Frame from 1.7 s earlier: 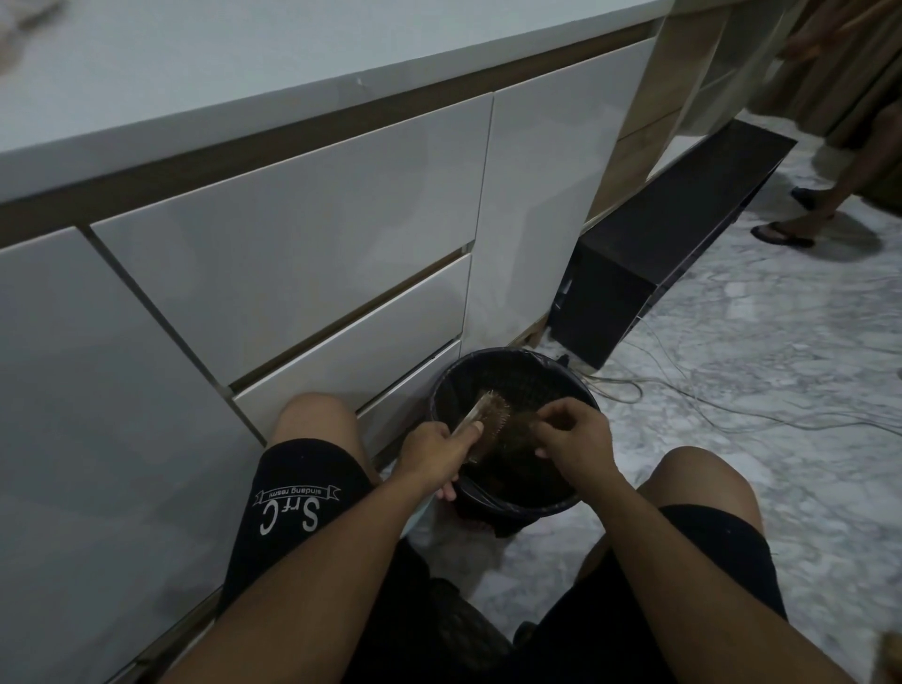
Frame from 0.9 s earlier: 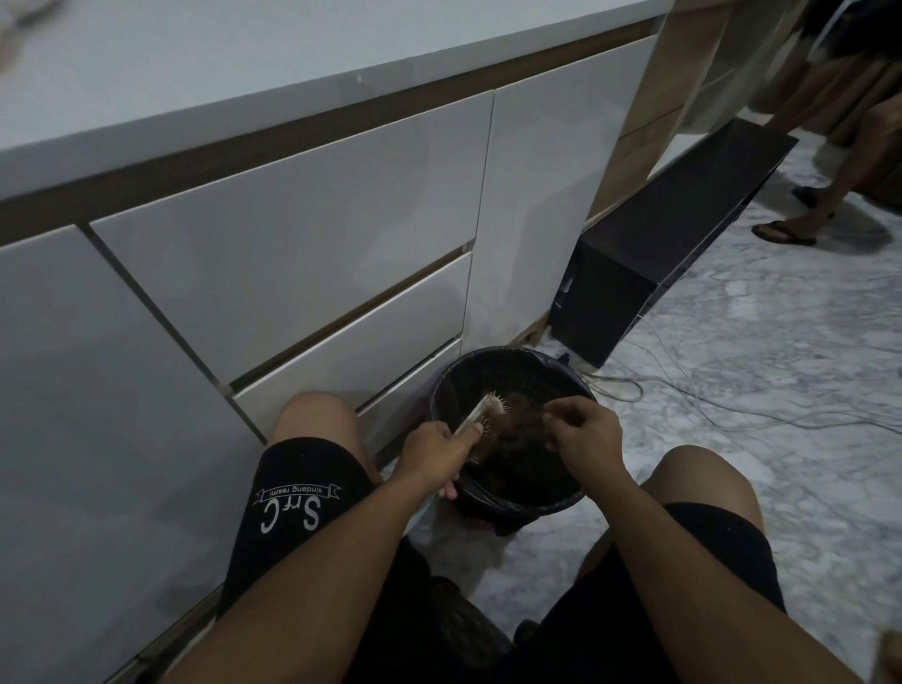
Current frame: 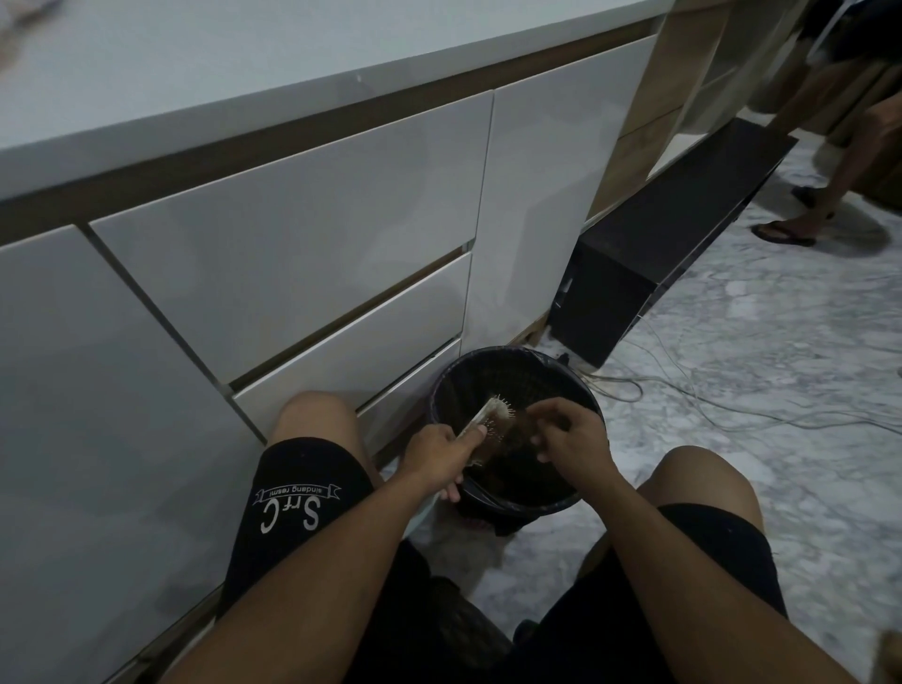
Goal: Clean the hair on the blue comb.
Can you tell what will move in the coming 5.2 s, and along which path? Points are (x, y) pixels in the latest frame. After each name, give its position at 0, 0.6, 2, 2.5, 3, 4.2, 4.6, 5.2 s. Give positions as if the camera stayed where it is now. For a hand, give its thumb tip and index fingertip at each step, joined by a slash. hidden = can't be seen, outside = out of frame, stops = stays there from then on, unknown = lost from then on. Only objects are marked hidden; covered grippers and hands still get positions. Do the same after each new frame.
left hand: (483, 427)/(464, 458) (481, 436)/(469, 458) (475, 411)/(464, 439) (490, 425)/(472, 447) (485, 423)/(468, 446) (491, 445)/(473, 460) (481, 437)/(483, 460) (482, 438)/(484, 464)
right hand: (544, 421)/(528, 412) (555, 415)/(548, 403) (542, 423)/(533, 416) (515, 429)/(527, 394) (534, 421)/(534, 394) (550, 409)/(541, 398) (514, 434)/(510, 425) (507, 432)/(500, 420)

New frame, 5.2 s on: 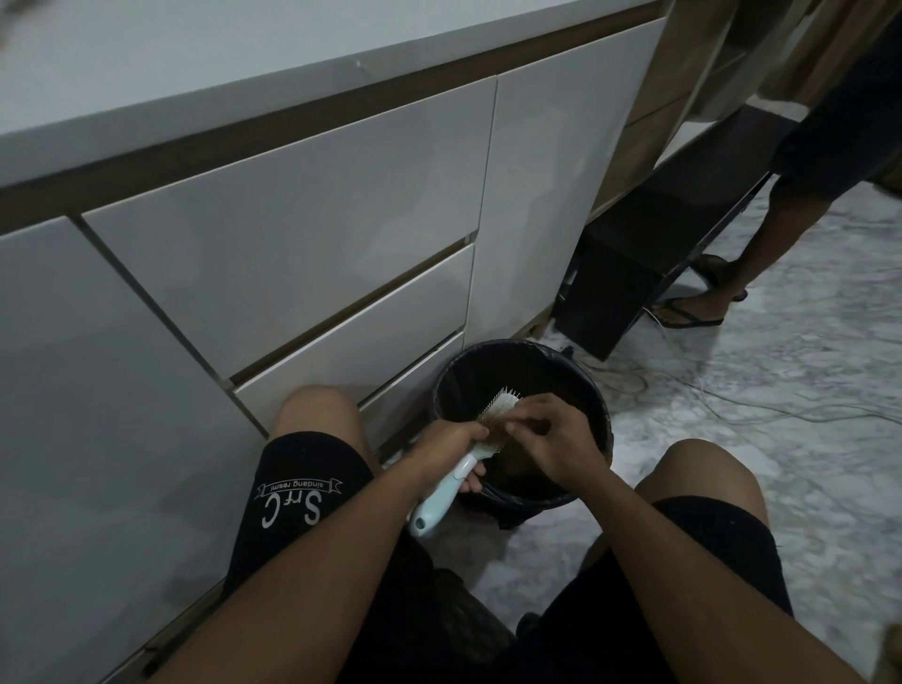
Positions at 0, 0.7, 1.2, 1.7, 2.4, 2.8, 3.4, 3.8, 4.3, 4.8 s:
light blue hairbrush: (475, 450) (459, 401) (474, 388) (489, 384) (504, 378) stops
clump of brown hair: (502, 427) (489, 380) (501, 370) (510, 367) (522, 359) (542, 351) hidden hidden hidden hidden
left hand: (485, 433)/(487, 458) (474, 383)/(470, 401) (489, 372)/(482, 389) (503, 369)/(497, 381) (512, 383)/(513, 379) (512, 384)/(513, 375) (513, 379)/(510, 371) (499, 373)/(496, 365) (499, 372)/(500, 365) (505, 380)/(505, 369)
right hand: (510, 427)/(503, 414) (575, 357)/(563, 351) (569, 362)/(565, 340) (560, 369)/(553, 350) (529, 367)/(524, 357) (558, 352)/(553, 346) (546, 352)/(536, 345) (583, 345)/(575, 335) (554, 359)/(554, 339) (528, 359)/(532, 348)

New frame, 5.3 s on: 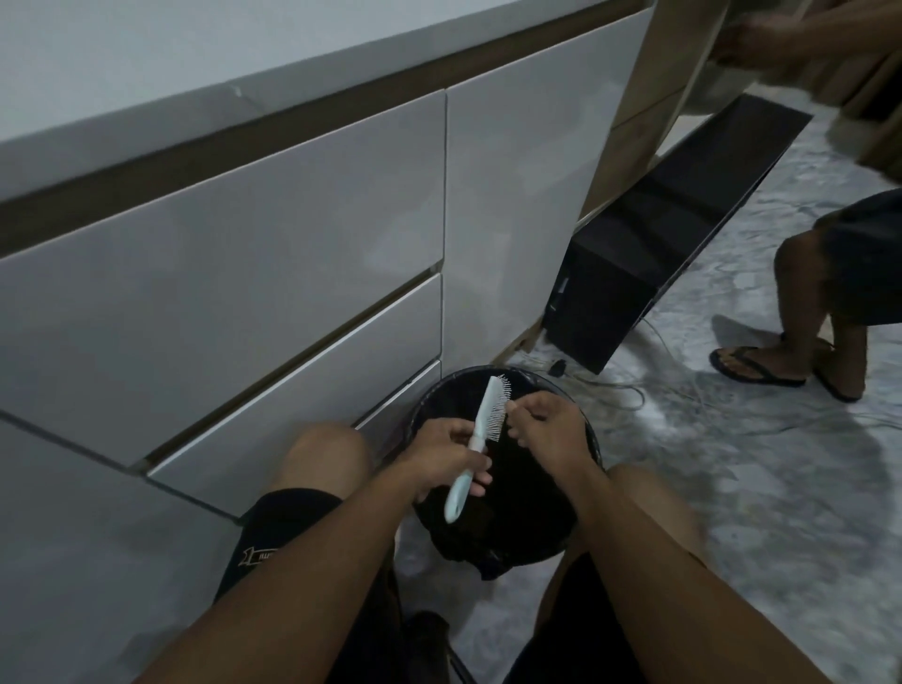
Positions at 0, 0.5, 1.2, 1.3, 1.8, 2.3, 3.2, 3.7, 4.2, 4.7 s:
light blue hairbrush: (479, 440) (456, 464) (450, 474) (453, 476) stops
left hand: (486, 470)/(485, 436) (461, 502)/(466, 455) (445, 504)/(459, 469) (447, 507)/(461, 470) (441, 507)/(461, 473) (451, 503)/(455, 475) (458, 490)/(455, 484) (459, 489)/(458, 484) (463, 498)/(458, 480) (458, 505)/(456, 487)
right hand: (504, 406)/(509, 412) (505, 416)/(504, 433) (469, 438)/(490, 441) (484, 430)/(497, 441) (476, 440)/(504, 412) (503, 416)/(501, 416) (463, 454)/(499, 408) (514, 414)/(512, 411) (488, 432)/(509, 421) (463, 453)/(507, 414)

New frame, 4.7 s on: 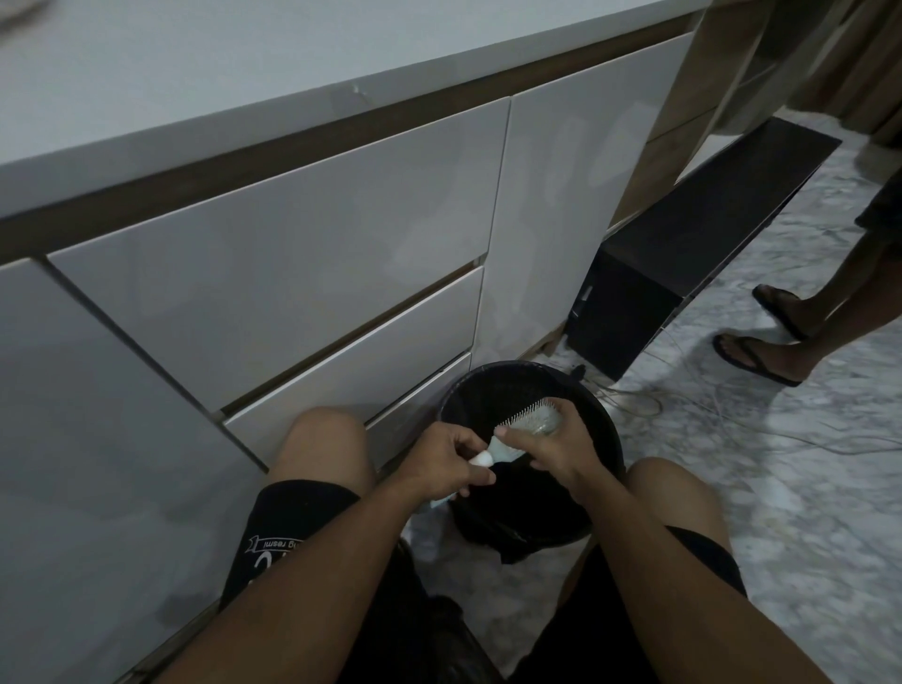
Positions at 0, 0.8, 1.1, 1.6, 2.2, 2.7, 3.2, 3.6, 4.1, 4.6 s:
left hand: (491, 479)/(490, 462) (484, 476)/(487, 451) (487, 477)/(490, 450) (482, 459)/(478, 454) (487, 459)/(491, 464) (493, 467)/(495, 459) (482, 471)/(488, 448) (485, 474)/(477, 461) (488, 479)/(480, 464) (487, 468)/(475, 460)
right hand: (499, 430)/(539, 400) (523, 408)/(540, 406) (549, 406)/(540, 403) (574, 408)/(574, 412) (498, 438)/(533, 403) (562, 400)/(554, 404) (510, 422)/(508, 440) (495, 458)/(489, 432) (500, 448)/(497, 442) (495, 445)/(523, 405)

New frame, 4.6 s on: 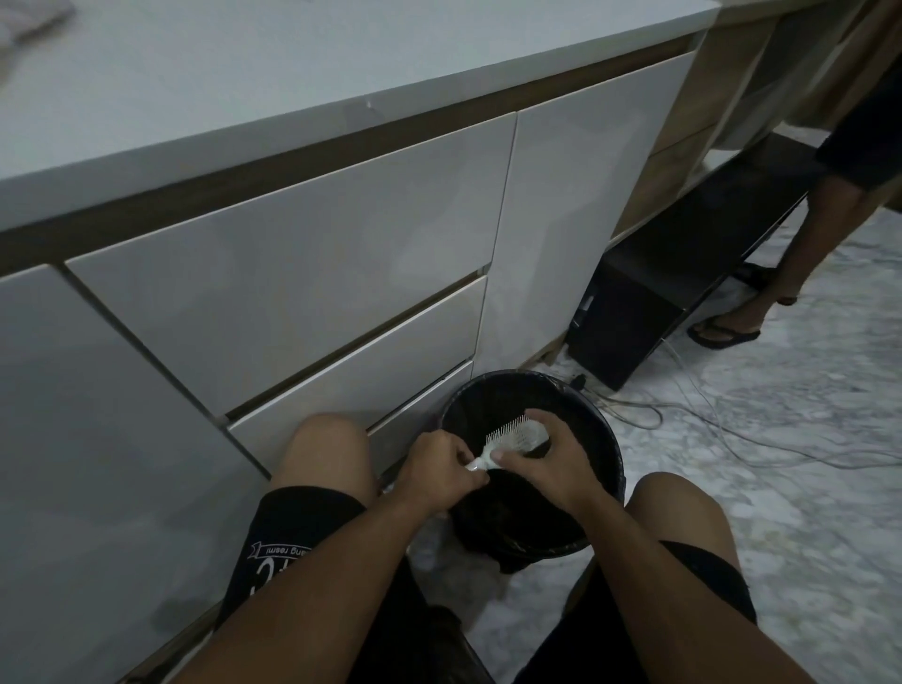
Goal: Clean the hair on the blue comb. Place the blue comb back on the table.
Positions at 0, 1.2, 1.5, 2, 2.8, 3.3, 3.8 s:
light blue hairbrush: (489, 458) (492, 455) (492, 450) (487, 265) outside outside outside
left hand: (488, 478)/(476, 469) (489, 477)/(479, 471) (497, 472)/(482, 463) (484, 294)/(475, 291) (109, 7)/(102, 29) (131, 1)/(104, 37) outside
right hand: (496, 454)/(524, 415) (534, 437)/(553, 421) (536, 408)/(546, 401) (538, 207)/(549, 186) outside (160, 8)/outside (184, 25)/outside

